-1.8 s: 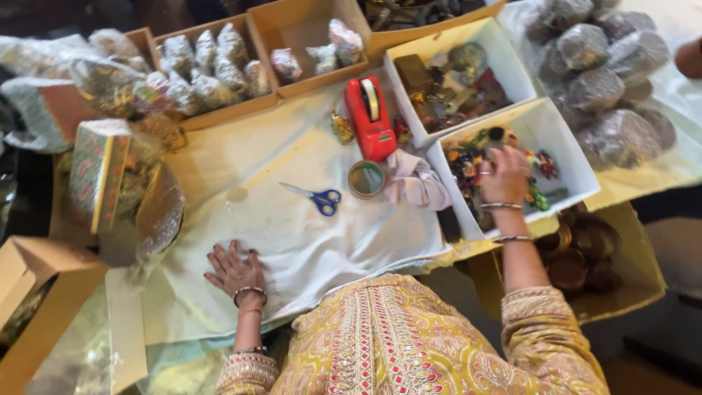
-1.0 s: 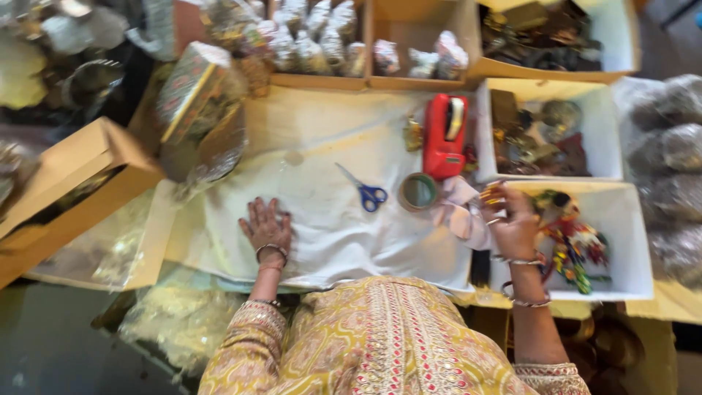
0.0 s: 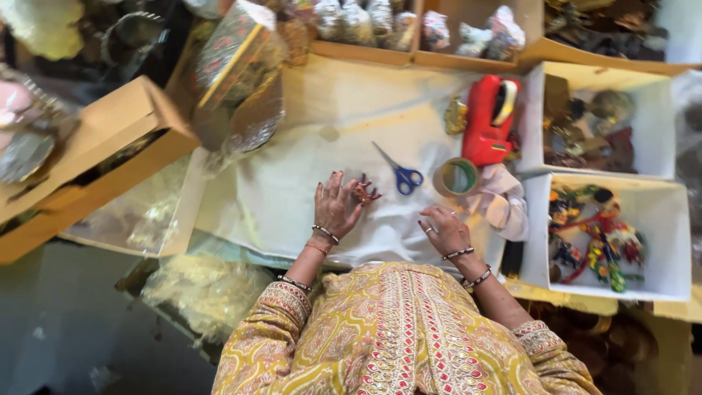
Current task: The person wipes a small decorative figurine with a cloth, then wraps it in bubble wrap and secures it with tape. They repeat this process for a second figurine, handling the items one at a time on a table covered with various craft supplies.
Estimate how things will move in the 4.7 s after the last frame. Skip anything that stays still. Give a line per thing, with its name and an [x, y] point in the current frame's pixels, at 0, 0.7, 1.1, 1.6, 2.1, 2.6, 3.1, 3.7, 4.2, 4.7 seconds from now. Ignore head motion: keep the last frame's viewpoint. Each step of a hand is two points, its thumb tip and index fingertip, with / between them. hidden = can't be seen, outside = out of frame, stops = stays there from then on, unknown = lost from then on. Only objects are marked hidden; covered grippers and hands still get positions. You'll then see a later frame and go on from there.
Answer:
brown packing tape roll: [455, 178] [455, 178] [443, 187] [420, 200] [285, 176] [150, 214] [139, 218] stops
pale pink wiping cloth: [500, 201] [500, 201] [500, 201] [500, 201] [500, 201] [500, 201] [506, 190] [416, 179] [443, 204] [485, 224]
blue-handled scissors: [400, 172] [400, 172] [400, 172] [400, 172] [400, 172] [400, 172] [400, 172] [400, 172] [429, 183] [478, 200]
left hand: [359, 207]/[354, 179] [366, 209]/[368, 178] [368, 210]/[368, 179] [407, 211]/[398, 190] [273, 193]/[263, 186] [156, 223]/[126, 231] [346, 210]/[341, 185] [350, 212]/[345, 184] [347, 208]/[343, 185] [344, 206]/[337, 183]
right hand: [422, 226]/[423, 215] [452, 192]/[460, 177] [447, 208]/[445, 202] [426, 228]/[422, 222] [449, 205]/[453, 187] [459, 208]/[466, 197] [499, 215]/[502, 202] [414, 207]/[406, 184] [440, 212]/[431, 196] [500, 225]/[492, 206]

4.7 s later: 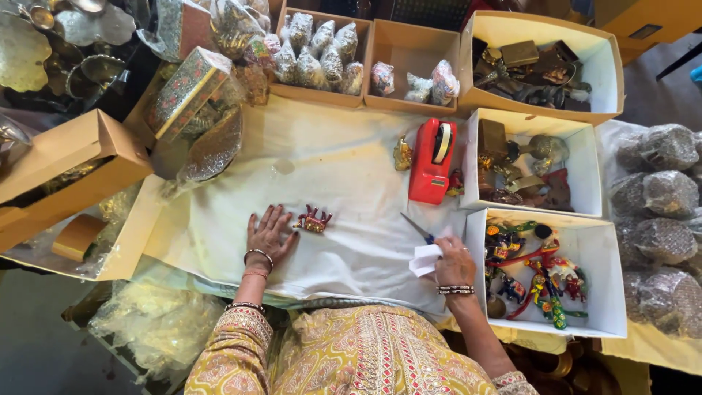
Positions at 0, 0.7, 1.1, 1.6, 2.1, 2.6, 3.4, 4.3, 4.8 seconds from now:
small red elephant figurine: [314, 221] [314, 221] [314, 221] [314, 221] [312, 225] [311, 230] hidden [324, 253] [314, 231]
pale pink wiping cloth: [428, 259] [378, 226] [383, 224] [377, 225] [316, 217] [324, 217] [318, 213] [329, 220] [314, 212]
left hand: [294, 235]/[289, 213] [298, 232]/[294, 212] [299, 233]/[296, 214] [304, 234]/[300, 205] [318, 237]/[317, 219] [320, 239]/[319, 222] [319, 239]/[317, 224] [332, 230]/[341, 225] [318, 214]/[330, 214]
right hand: [443, 260]/[436, 241] [359, 250]/[363, 227] [366, 239]/[381, 213] [378, 230]/[384, 217] [321, 217]/[326, 211] [338, 240]/[329, 230] [337, 244]/[326, 235] [343, 215]/[340, 218] [329, 218]/[330, 204]

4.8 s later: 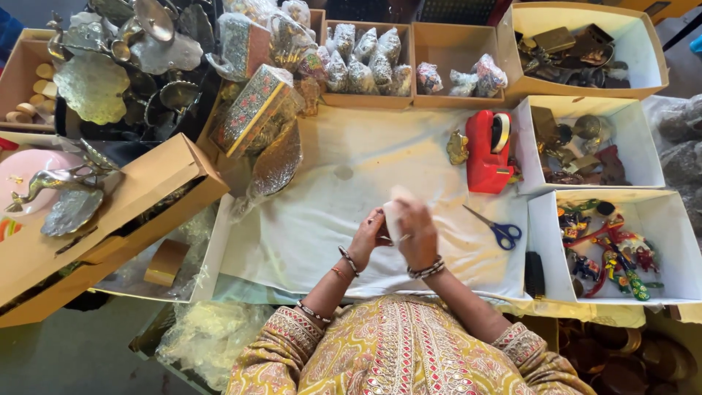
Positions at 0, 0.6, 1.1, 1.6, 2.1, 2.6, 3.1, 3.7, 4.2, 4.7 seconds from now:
small red elephant figurine: [384, 233] [387, 226] [401, 226] [380, 230] [376, 229] [372, 229] [368, 229] [368, 235] [383, 245] [396, 233]
pale pink wiping cloth: [397, 212] [409, 236] [412, 232] [426, 218] [400, 230] [397, 211] [436, 215] [434, 223] [379, 218] [417, 215]
left hand: [382, 216]/[393, 215] [377, 216]/[389, 214] [394, 228]/[389, 212] [375, 218]/[384, 219] [397, 232]/[405, 233] [391, 222]/[395, 215] [363, 220]/[369, 213] [361, 223]/[369, 220] [383, 220]/[392, 229] [389, 218]/[389, 205]
right hand: [406, 217]/[404, 204] [421, 215]/[409, 220] [405, 226]/[403, 222] [421, 209]/[429, 210] [404, 210]/[402, 209] [394, 217]/[407, 194] [441, 223]/[434, 209] [433, 226]/[436, 221] [388, 219]/[386, 214] [428, 201]/[416, 202]

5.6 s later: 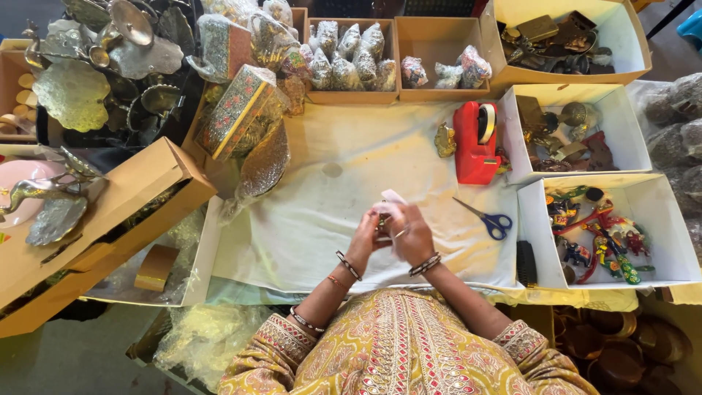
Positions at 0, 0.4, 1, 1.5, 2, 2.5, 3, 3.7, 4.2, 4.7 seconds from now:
small red elephant figurine: [382, 228] [390, 226] [396, 228] [388, 233] [393, 218] [394, 221] [398, 238] [393, 227] [400, 227] [386, 220]
pale pink wiping cloth: [389, 205] [394, 212] [414, 211] [388, 221] [403, 208] [420, 220] [399, 218] [400, 211] [416, 221] [416, 217]
left hand: [374, 214]/[383, 211] [381, 221]/[380, 210] [385, 229]/[390, 226] [393, 236]/[396, 236] [386, 224]/[389, 218] [383, 225]/[388, 219] [394, 237]/[398, 231] [381, 222]/[390, 222] [394, 232]/[396, 222] [380, 222]/[383, 219]
right hand: [397, 213]/[398, 205] [390, 229]/[393, 207] [408, 210]/[412, 210] [396, 215]/[396, 214] [409, 206]/[402, 205] [430, 200]/[422, 217] [405, 211]/[401, 212] [393, 228]/[400, 206] [408, 215]/[405, 218] [418, 208]/[421, 210]

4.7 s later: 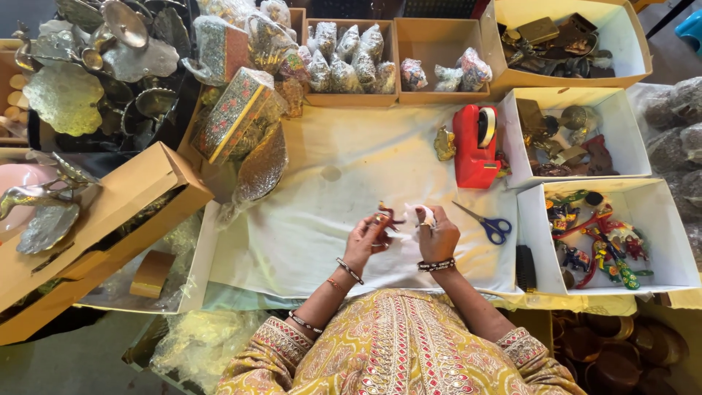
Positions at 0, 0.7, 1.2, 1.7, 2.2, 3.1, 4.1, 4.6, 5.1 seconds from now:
small red elephant figurine: [386, 221] [402, 236] [399, 230] [377, 205] stops
pale pink wiping cloth: [417, 217] [404, 221] [415, 238] [413, 246] [414, 246] [473, 217] [478, 240] stops
left hand: [380, 222]/[383, 219] [397, 239]/[404, 239] [394, 230]/[395, 227] [373, 204]/[371, 199] [345, 215]/[347, 209] [340, 217]/[341, 212] [371, 238]/[345, 219] [371, 240]/[348, 220] [379, 273]/[366, 253]
right hand: [419, 208]/[422, 210] [410, 211]/[405, 222] [432, 210]/[427, 216] [406, 253]/[415, 229] [407, 257]/[417, 227] [471, 230]/[467, 214] [545, 224]/[544, 218] [577, 226]/[578, 218] [552, 221]/[560, 203]

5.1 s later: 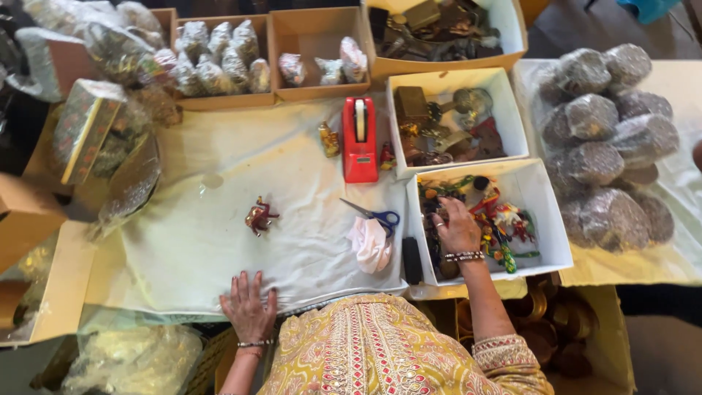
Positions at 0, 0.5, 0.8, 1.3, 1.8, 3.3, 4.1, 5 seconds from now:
small piece of bubble wrap: hidden hidden hidden hidden hidden [184, 336] [207, 315] [263, 280]
left hand: [273, 287]/[258, 269] [260, 269]/[241, 251] [259, 272]/[240, 255] [258, 273]/[240, 257] [256, 282]/[242, 264] [174, 340]/[177, 335] [188, 337]/[169, 308] [263, 286]/[264, 273]
right hand: [433, 217]/[439, 198] [365, 229]/[364, 214] [345, 277]/[342, 254] [343, 275]/[341, 257] [331, 260]/[332, 243] [315, 256]/[316, 238] [222, 312]/[225, 308] [273, 293]/[276, 257]

